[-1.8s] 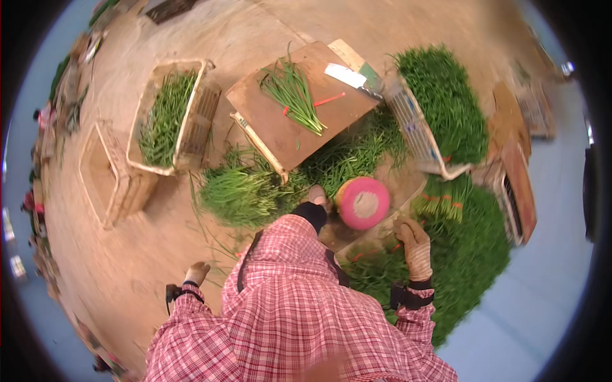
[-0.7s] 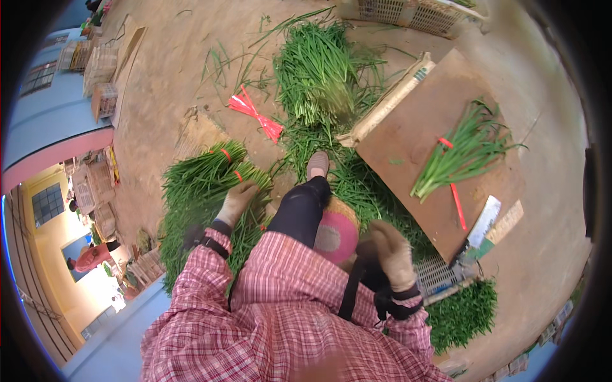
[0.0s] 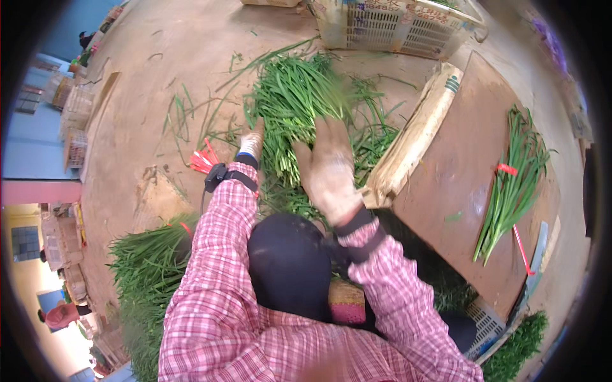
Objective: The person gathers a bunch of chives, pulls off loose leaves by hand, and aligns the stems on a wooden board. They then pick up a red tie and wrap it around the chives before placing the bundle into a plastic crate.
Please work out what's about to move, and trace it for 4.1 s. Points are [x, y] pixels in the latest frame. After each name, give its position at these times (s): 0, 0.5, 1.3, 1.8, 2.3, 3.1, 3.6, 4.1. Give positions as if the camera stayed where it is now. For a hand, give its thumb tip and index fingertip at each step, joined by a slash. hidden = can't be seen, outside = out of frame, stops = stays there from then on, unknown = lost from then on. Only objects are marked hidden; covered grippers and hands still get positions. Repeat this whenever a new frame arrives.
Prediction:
large loose heap of chives: [296, 110] [296, 121] [300, 113] [260, 144] [272, 135] [289, 120] stops
left hand: [265, 118]/[251, 120] [284, 158]/[272, 153] [294, 163]/[300, 148] [301, 175]/[308, 173] [294, 187]/[300, 191] [303, 154]/[317, 124] [304, 152]/[313, 127] [308, 144]/[312, 127]
right hand: [301, 140]/[319, 114] [332, 83]/[363, 84] [302, 133]/[327, 113] [301, 154]/[290, 124] [308, 143]/[310, 119] [308, 164]/[320, 164] [313, 154]/[319, 153] [319, 151]/[323, 157]

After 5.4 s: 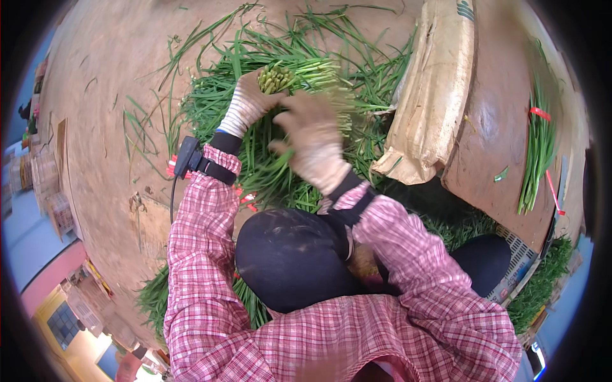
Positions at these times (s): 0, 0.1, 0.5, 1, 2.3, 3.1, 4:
bunch of green chives: [268, 105] [268, 101] [190, 96] [179, 181] [531, 324] [526, 308] [513, 305]
left hand: [286, 88]/[276, 76] [284, 81]/[274, 69] [178, 72]/[173, 53] [127, 165]/[101, 118] [507, 319]/[535, 289] [465, 265]/[480, 239] [475, 346]/[529, 308]
right hand: [282, 141]/[290, 110] [284, 143]/[281, 111] [301, 136]/[295, 104] [279, 136]/[281, 100] unknown

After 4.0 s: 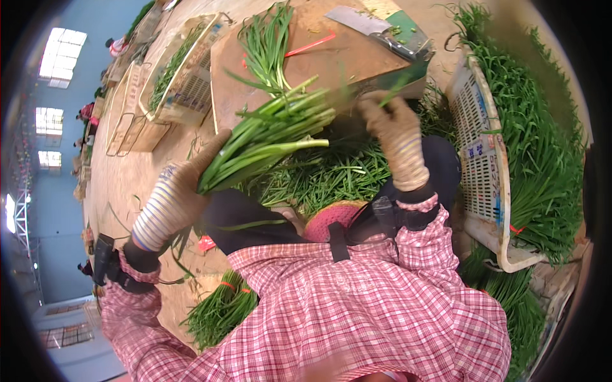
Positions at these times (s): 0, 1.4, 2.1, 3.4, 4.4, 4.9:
bunch of green chives: [258, 138] [265, 189] [258, 188] [265, 204] [265, 205] [265, 210]
left hand: [221, 185]/[225, 130] [219, 210]/[249, 193] [239, 205]/[245, 172] [249, 240]/[255, 213] [248, 244]/[254, 217] [249, 248]/[254, 213]
right hand: [363, 103]/[363, 101] [359, 130]/[362, 121] [301, 172]/[298, 162] [345, 134]/[343, 125] [331, 169]/[327, 157] [341, 130]/[345, 129]

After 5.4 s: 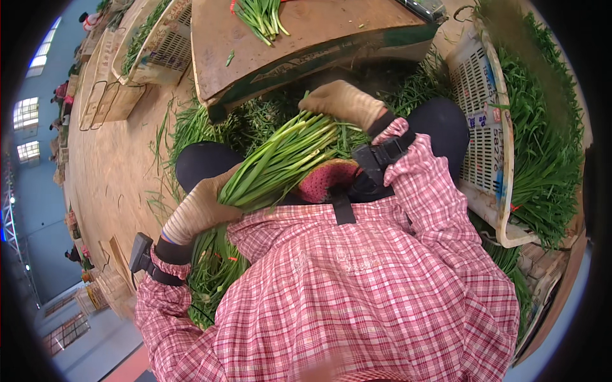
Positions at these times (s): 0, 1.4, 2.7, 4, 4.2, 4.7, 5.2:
bunch of green chives: [266, 167] [255, 158] [257, 148] [271, 144] [268, 154] [261, 141] [261, 142]
left hand: [244, 213]/[248, 164] [237, 207]/[241, 181] [238, 194]/[250, 181] [250, 192]/[261, 178] [256, 198]/[263, 177] [246, 191]/[253, 178] [239, 201]/[249, 174]
right hand: [302, 105]/[308, 102] [336, 78]/[338, 74] [382, 69]/[386, 55] [327, 87]/[326, 73] [321, 103]/[320, 96] [309, 115]/[315, 115] [345, 70]/[350, 65]

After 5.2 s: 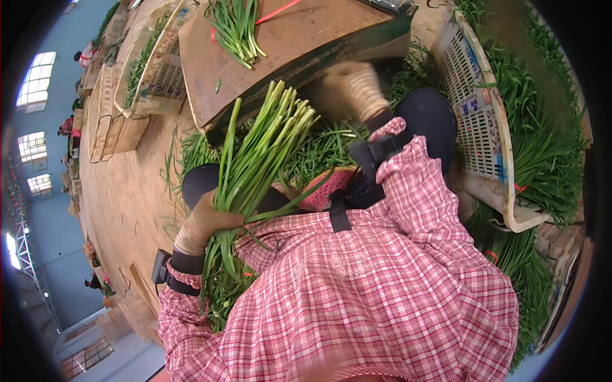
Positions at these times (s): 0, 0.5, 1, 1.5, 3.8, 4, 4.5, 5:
bunch of green chives: [253, 162] [307, 78] [362, 43] [391, 59] outside [318, 34] [329, 54] [324, 65]
left hand: [239, 219]/[246, 193] [289, 135]/[297, 120] [333, 32]/[338, 19] [288, 23]/[294, 15] [337, 82]/[335, 50] [328, 106]/[335, 82] [328, 140]/[330, 113] [329, 138]/[327, 106]
right hand: [324, 81]/[330, 76] [379, 9]/[349, 4] outside outside [321, 19]/[316, 6] [393, 34]/[385, 29] outside [361, 15]/outside

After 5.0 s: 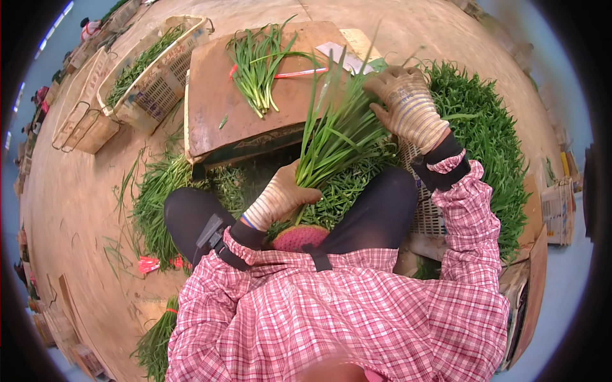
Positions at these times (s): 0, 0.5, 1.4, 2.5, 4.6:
bunch of green chives: [335, 134] [335, 126] [314, 117] [309, 110] [139, 155]
left hand: [322, 194]/[323, 167] [329, 190]/[328, 166] [307, 168]/[312, 160] [310, 147]/[308, 136] [155, 189]/[165, 172]
right hand: [375, 102]/[369, 86] [348, 143]/[354, 126] [518, 63]/[515, 53] [300, 78]/[310, 70] unknown

